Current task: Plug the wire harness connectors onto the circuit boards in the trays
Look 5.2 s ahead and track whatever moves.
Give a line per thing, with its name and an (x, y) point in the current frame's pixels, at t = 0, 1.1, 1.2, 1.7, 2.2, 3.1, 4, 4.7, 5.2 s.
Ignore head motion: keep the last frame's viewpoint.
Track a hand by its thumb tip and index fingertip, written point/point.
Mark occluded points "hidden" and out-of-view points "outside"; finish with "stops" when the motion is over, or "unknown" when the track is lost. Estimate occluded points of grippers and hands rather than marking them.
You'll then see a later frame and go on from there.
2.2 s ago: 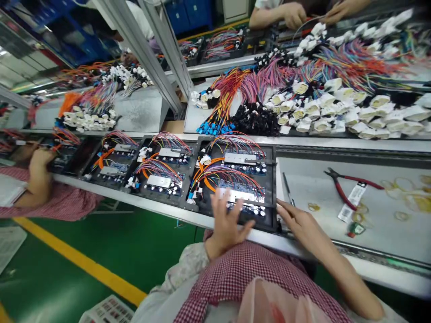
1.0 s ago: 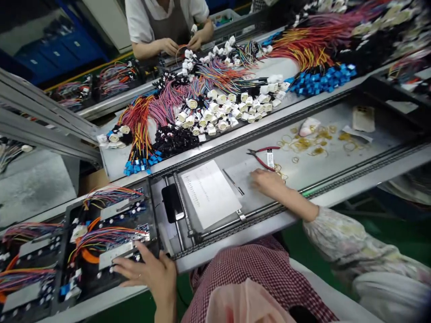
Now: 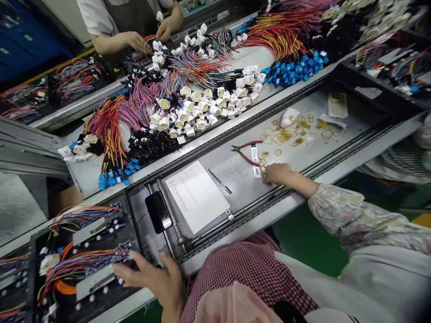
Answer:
black tray with circuit boards: (394, 67) (255, 167) (238, 179) (178, 220) (182, 220) (184, 207) stops
wire harness with black connectors: hidden hidden hidden hidden hidden (157, 274) (164, 236) (160, 231) (160, 230)
left hand: (166, 252)/(128, 253) (199, 233)/(183, 221) (217, 237)/(201, 219) (182, 258)/(173, 232) (180, 266)/(169, 236) (127, 271)/(165, 268) (175, 233)/(181, 231) (161, 228)/(168, 220) (161, 226)/(169, 218)

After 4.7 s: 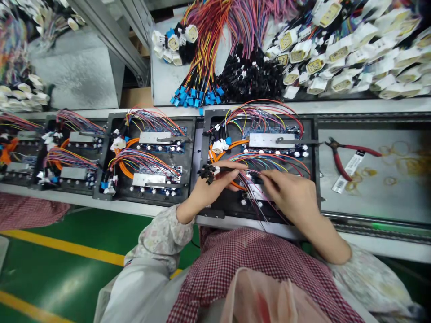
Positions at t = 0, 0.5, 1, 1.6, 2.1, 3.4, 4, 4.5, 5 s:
left hand: (241, 173)/(247, 169) (241, 170)/(247, 167) (240, 169)/(246, 164) (242, 168)/(247, 161) (241, 169)/(249, 162) (241, 166)/(248, 163) (238, 165)/(246, 159) (241, 168)/(247, 164) (241, 168)/(248, 162)
right hand: (263, 177)/(260, 176) (262, 177)/(259, 175) (264, 184)/(264, 179) (298, 181)/(297, 179) (297, 181)/(293, 181) (273, 181)/(272, 183) (282, 199)/(286, 198) (293, 181)/(287, 180) (289, 180)/(288, 180)

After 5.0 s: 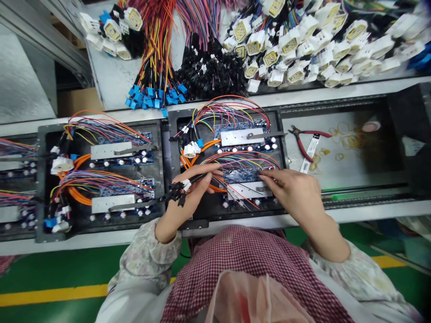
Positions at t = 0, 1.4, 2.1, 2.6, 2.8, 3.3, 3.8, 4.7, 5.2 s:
right hand: (264, 176)/(263, 176) (240, 186)/(241, 180) (247, 181)/(247, 181) (239, 195)/(239, 194) (246, 195)/(253, 198) (251, 187)/(249, 185) (245, 183)/(242, 180) (240, 182)/(238, 179) (239, 186)/(239, 179)

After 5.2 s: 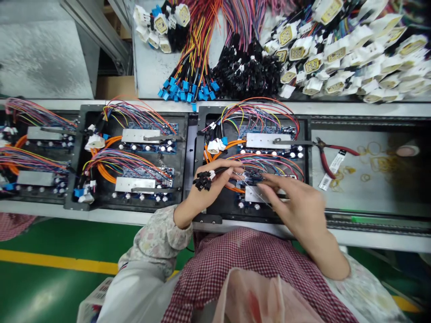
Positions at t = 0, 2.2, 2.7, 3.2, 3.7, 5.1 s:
black tray with circuit boards: (255, 164) (245, 177) (186, 162) stops
black tray with circuit boards: hidden hidden (381, 185) (384, 174) (308, 169) (308, 165)
wire harness with black connectors: (218, 174) (158, 157) stops
left hand: (236, 169)/(242, 165) (261, 228)/(280, 205) (364, 219)/(382, 190) (343, 217)/(373, 193) (250, 190)/(287, 173) (329, 172)/(340, 169)

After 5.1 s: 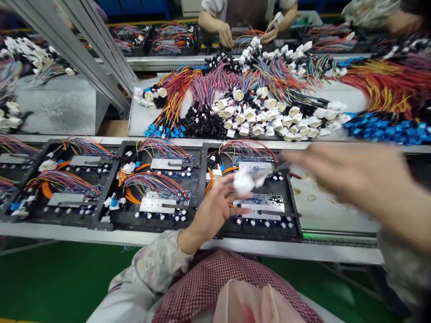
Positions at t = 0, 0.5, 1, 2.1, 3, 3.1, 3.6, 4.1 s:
wire harness with white connectors: (259, 178) (267, 220) (226, 207) (216, 202) (213, 193) stops
left hand: (222, 184)/(239, 184) (257, 228)/(263, 206) (244, 213)/(245, 214) (233, 205)/(239, 206) (232, 194)/(234, 194) (231, 193)/(233, 193) (230, 189)/(233, 190) (233, 191)/(235, 193)
right hand: (323, 152)/(289, 148) (274, 228)/(273, 248) (247, 191)/(246, 191) (249, 192)/(249, 192) (249, 197)/(247, 196) (249, 197)/(246, 196) (263, 206)/(269, 213) (265, 195)/(262, 195)

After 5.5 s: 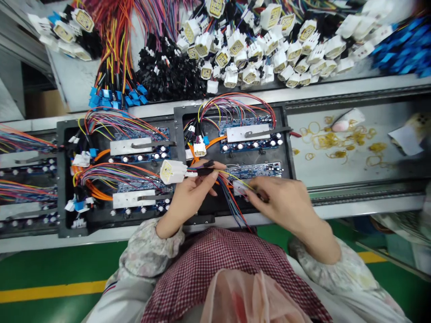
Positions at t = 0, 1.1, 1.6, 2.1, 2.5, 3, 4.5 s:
left hand: (220, 172)/(223, 170) (218, 172)/(220, 166) (212, 169)/(219, 166) (213, 170)/(219, 164) (214, 168)/(221, 162) (215, 169)/(220, 160) unknown
right hand: (252, 186)/(258, 189) (272, 164)/(270, 163) (245, 183)/(247, 177) (249, 184)/(249, 177) (251, 174)/(249, 174) (240, 176)/(237, 174) (274, 205)/(280, 212)

